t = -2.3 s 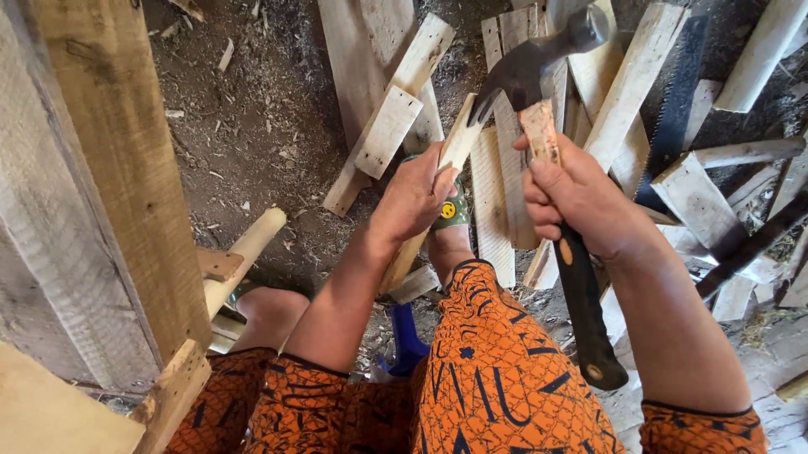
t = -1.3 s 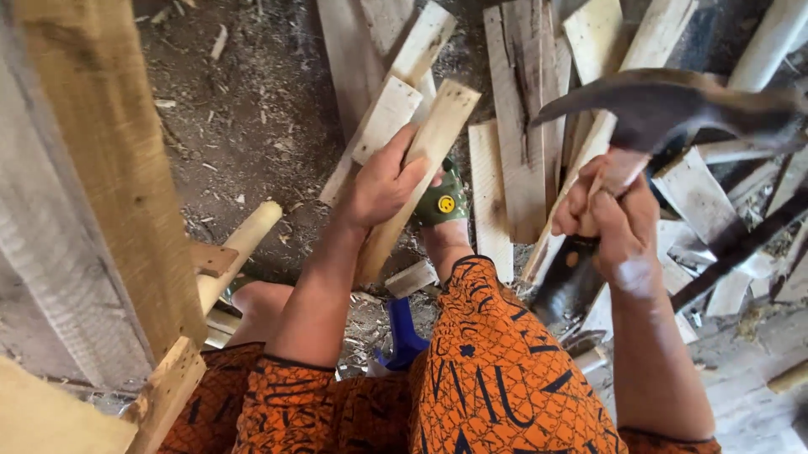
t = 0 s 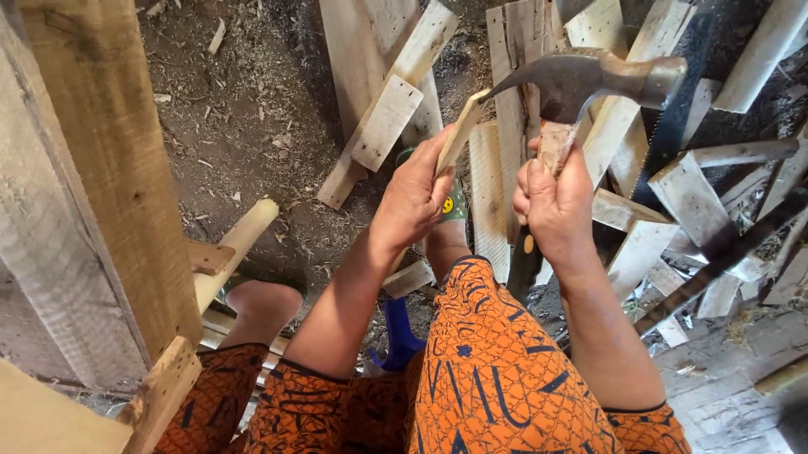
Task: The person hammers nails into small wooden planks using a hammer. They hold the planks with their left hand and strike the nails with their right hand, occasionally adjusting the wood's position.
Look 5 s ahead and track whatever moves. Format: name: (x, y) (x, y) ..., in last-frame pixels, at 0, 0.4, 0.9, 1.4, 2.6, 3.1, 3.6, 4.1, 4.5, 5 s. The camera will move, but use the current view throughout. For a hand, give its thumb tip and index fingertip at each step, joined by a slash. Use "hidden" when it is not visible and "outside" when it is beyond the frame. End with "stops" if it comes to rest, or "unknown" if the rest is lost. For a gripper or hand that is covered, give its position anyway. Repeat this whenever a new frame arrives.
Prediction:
claw hammer with black grip: (545, 183) (548, 188) (563, 204) (532, 209) (485, 170) (458, 121) (495, 78) (515, 98) (550, 142) (488, 130)
narrow short plank with nail holes: (436, 177) (445, 172) (424, 174) (409, 171) (392, 164) (378, 171) (366, 159) (388, 180) stops
left hand: (449, 168)/(458, 119) (450, 167)/(450, 123) (438, 166)/(445, 115) (440, 151)/(444, 123) (415, 153)/(413, 128) (408, 158)/(402, 132) (400, 142)/(412, 118) (395, 178)/(407, 155) (392, 181)/(400, 155) (421, 165)/(424, 143)
right hand: (538, 161)/(530, 151) (538, 177)/(530, 168) (551, 172)/(544, 152) (519, 170)/(525, 126) (446, 203)/(464, 195) (427, 150)/(444, 149) (443, 91)/(467, 97) (466, 106)/(478, 114) (503, 127)/(512, 142) (423, 122)/(435, 139)

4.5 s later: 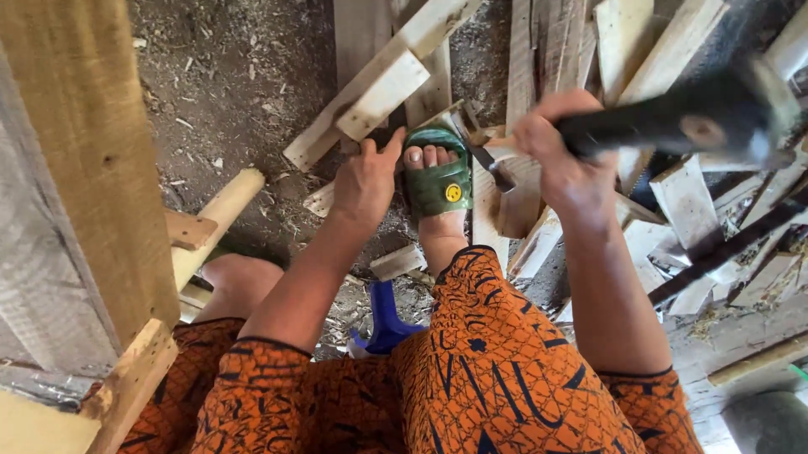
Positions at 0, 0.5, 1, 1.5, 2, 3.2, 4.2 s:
claw hammer with black grip: (574, 135) (515, 116) (549, 245) (594, 267) (549, 252) (504, 300) (509, 288)
long pale plank: (611, 132) (611, 132) (611, 132) (611, 132) (611, 132) (647, 215) (707, 236)
short grey-brown plank: (692, 212) (692, 212) (692, 212) (692, 212) (692, 212) (692, 212) (799, 253)
left hand: (388, 164)/(398, 136) (421, 148)/(426, 125) (434, 142)/(430, 128) (468, 134)/(465, 143) (603, 88)/(614, 8) (493, 305)/(501, 293) (501, 301)/(500, 293)
right hand: (526, 115)/(533, 131) (446, 101)/(456, 121) (529, 254)/(533, 263) (566, 274)/(566, 284) (512, 246)/(522, 254) (604, 254)/(602, 234) (770, 261)/(777, 218)

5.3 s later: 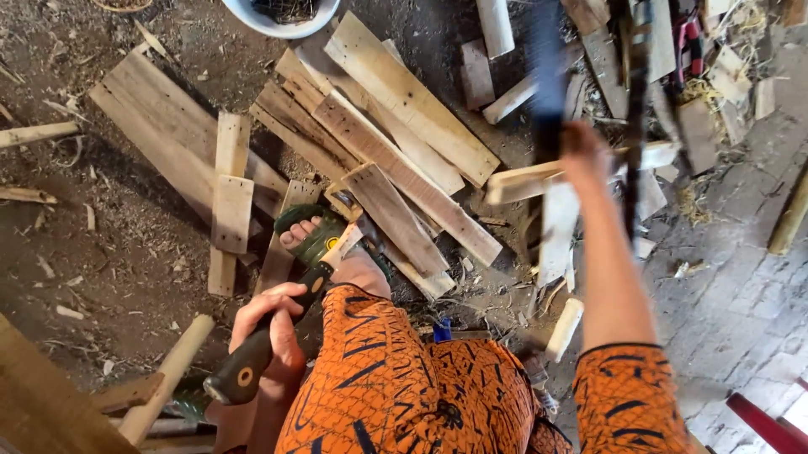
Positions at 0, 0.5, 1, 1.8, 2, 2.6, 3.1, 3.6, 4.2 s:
claw hammer with black grip: (307, 288) (307, 287) (305, 293) (302, 290) (302, 292) (298, 293) (297, 292) (290, 288) (283, 283)
hand saw with dark blade: (548, 107) (545, 124) stops
narrow pale wooden slat: (581, 172) (581, 172) (566, 138) (484, 159) stops
wide whitish plank: (558, 231) (558, 231) (558, 231) (558, 231) (558, 231) (531, 169) (475, 190) (464, 198) (464, 198)
left hand: (279, 311)/(280, 300) (279, 308)/(280, 301) (272, 324)/(282, 299) (275, 309)/(274, 302) (269, 309)/(267, 303) (267, 307)/(264, 300) (262, 311)/(264, 306) (254, 304)/(254, 295) (245, 298)/(244, 289)
right hand: (563, 135)/(556, 133) (601, 191)/(594, 144) (572, 160)/(585, 132) (524, 152)/(522, 130) (556, 203)/(559, 183) (563, 234)/(554, 215) (544, 256)/(542, 235) (548, 116)/(532, 94) (535, 49)/(558, 12)

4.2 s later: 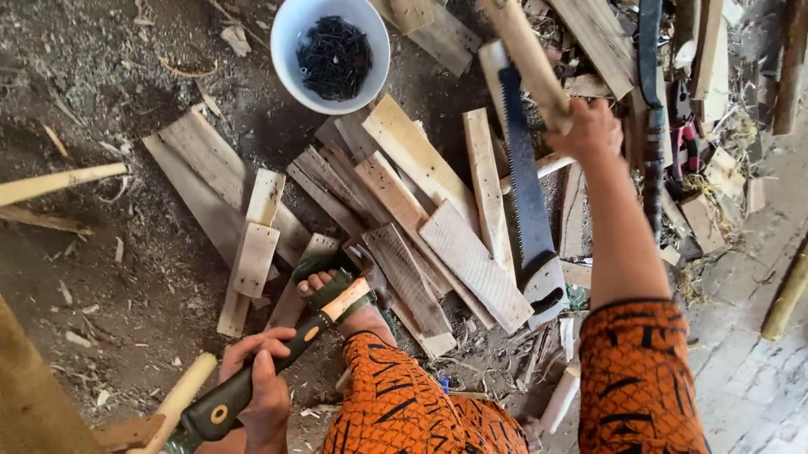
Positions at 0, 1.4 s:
thick tan wooden stick: (525, 57) (484, 141)
left hand: (264, 351)/(263, 341) (301, 339)/(306, 332)
right hand: (549, 136)/(571, 107) (479, 238)/(472, 244)

